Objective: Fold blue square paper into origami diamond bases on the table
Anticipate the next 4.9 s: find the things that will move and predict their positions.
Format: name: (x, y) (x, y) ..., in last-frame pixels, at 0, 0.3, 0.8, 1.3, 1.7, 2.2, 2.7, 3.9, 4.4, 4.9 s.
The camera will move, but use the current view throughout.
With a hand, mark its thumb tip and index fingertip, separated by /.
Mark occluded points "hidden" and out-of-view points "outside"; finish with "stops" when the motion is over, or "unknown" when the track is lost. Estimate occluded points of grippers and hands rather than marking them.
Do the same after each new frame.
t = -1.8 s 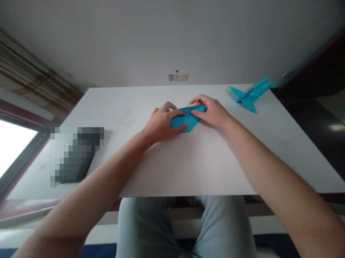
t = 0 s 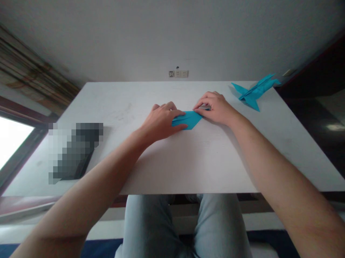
folded blue origami paper: (188, 120) (191, 120) (188, 125) (189, 129) (195, 129) (195, 130) (194, 132) (195, 134) (194, 133) (186, 120)
left hand: (184, 124)/(185, 115) (183, 126)/(187, 118) (186, 120)/(180, 119) (188, 116)/(182, 119) (188, 120)/(180, 123) (188, 120)/(179, 123) (189, 121)/(181, 124) (191, 125)/(181, 126) (190, 125)/(179, 126) (176, 115)/(174, 104)
right hand: (193, 111)/(195, 111) (196, 106)/(202, 108) (190, 109)/(194, 103) (187, 111)/(191, 106) (183, 110)/(194, 112) (183, 109)/(191, 110) (191, 105)/(189, 104) (184, 107)/(190, 110) (187, 105)/(191, 110) (188, 121)/(187, 102)

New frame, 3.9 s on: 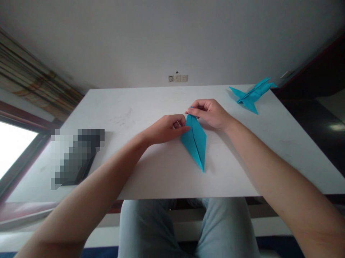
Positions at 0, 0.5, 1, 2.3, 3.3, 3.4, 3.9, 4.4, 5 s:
folded blue origami paper: (195, 138) (194, 136) (186, 124) (174, 113) stops
left hand: (190, 129)/(181, 130) (189, 129)/(179, 130) (176, 119)/(173, 109) (189, 108)/(185, 111) (184, 108)/(185, 111) (184, 109)/(184, 111) (184, 107)/(183, 109) (185, 106)/(184, 103) (183, 105)/(183, 107)
right hand: (183, 112)/(188, 114) (185, 109)/(189, 114) (187, 124)/(186, 106) (202, 105)/(185, 108) (183, 108)/(190, 105) (184, 106)/(190, 106) (189, 100)/(193, 102) (182, 111)/(191, 107) (181, 115)/(187, 102)

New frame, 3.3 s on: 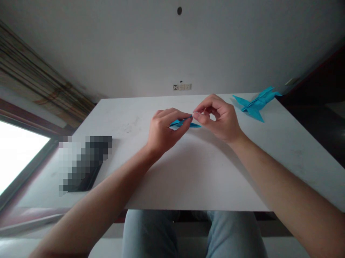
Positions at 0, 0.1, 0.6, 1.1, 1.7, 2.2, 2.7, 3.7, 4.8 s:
folded blue origami paper: (181, 123) (181, 123) (180, 122) (179, 122) (179, 122) (184, 124) (185, 129) stops
left hand: (189, 117)/(190, 120) (189, 118)/(189, 120) (189, 116)/(188, 118) (190, 115)/(189, 113) (188, 114)/(188, 116) (191, 116)/(190, 120) (197, 119)/(192, 125) (200, 120)/(194, 120) (200, 119)/(188, 116)
right hand: (189, 118)/(195, 115) (189, 117)/(195, 115) (195, 111)/(198, 112) (188, 121)/(196, 117) (187, 125)/(192, 112) (190, 121)/(193, 114) (192, 119)/(197, 119) (191, 127)/(198, 119) (193, 122)/(199, 116)

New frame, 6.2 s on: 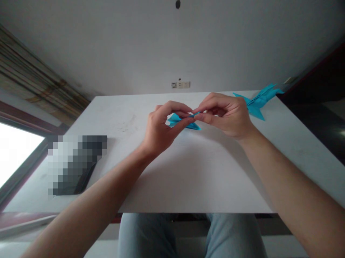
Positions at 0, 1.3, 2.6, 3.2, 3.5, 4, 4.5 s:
folded blue origami paper: (183, 122) (187, 107) (187, 114) (189, 133) stops
left hand: (198, 119)/(185, 113) (184, 104)/(179, 103) (186, 116)/(178, 103) (186, 135)/(184, 130) (187, 136)/(184, 136) (184, 134)/(183, 123) (185, 134)/(186, 131)
right hand: (190, 122)/(194, 114) (186, 117)/(194, 118) (196, 122)/(190, 114) (194, 143)/(191, 134) (192, 135)/(194, 134) (189, 131)/(187, 124) (190, 129)/(193, 128)

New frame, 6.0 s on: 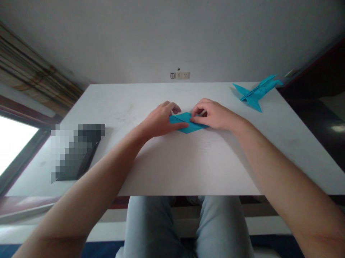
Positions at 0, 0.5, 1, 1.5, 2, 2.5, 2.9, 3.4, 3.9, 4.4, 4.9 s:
folded blue origami paper: (187, 123) (188, 117) (190, 116) (190, 117) (187, 114) (188, 114) (189, 117) (189, 119) (189, 120) (186, 112) (186, 102)
left hand: (184, 125)/(179, 114) (183, 117)/(179, 116) (176, 118)/(181, 118) (178, 123)/(183, 121) (182, 122)/(183, 123) (181, 118)/(183, 109) (182, 119)/(187, 116) (188, 121)/(188, 115) (180, 119)/(174, 108) (185, 114)/(173, 112) (192, 102)/(186, 110)
right hand: (190, 121)/(192, 119) (187, 115)/(188, 103) (197, 121)/(191, 114) (196, 121)/(193, 119) (190, 124)/(192, 124) (191, 118)/(190, 109) (191, 112)/(191, 113) (193, 117)/(192, 117) (186, 112)/(194, 119) (185, 114)/(193, 111) (185, 106)/(192, 101)

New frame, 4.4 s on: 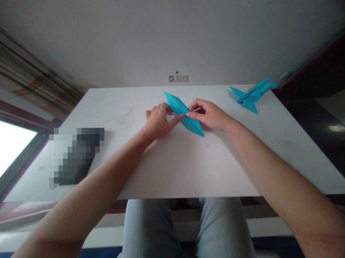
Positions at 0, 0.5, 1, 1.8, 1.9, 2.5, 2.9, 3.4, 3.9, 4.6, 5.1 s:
folded blue origami paper: (184, 115) (184, 105) (185, 105) (185, 107) (185, 109) (186, 104) (190, 94) (185, 96) (181, 91) (184, 104) (181, 107)
left hand: (183, 116)/(171, 114) (189, 106)/(184, 113) (183, 102)/(173, 99) (187, 107)/(176, 109) (189, 108)/(177, 111) (182, 111)/(180, 109) (188, 111)/(183, 108) (185, 100)/(177, 106) (182, 100)/(175, 101) (187, 103)/(176, 110) (187, 109)/(174, 113)
right hand: (183, 117)/(191, 114) (183, 109)/(189, 104) (183, 107)/(186, 95) (182, 107)/(194, 108) (181, 107)/(193, 111) (179, 112)/(186, 113) (179, 113)/(185, 111) (184, 106)/(194, 84) (194, 93)/(190, 92) (180, 111)/(187, 106) (178, 117)/(183, 99)

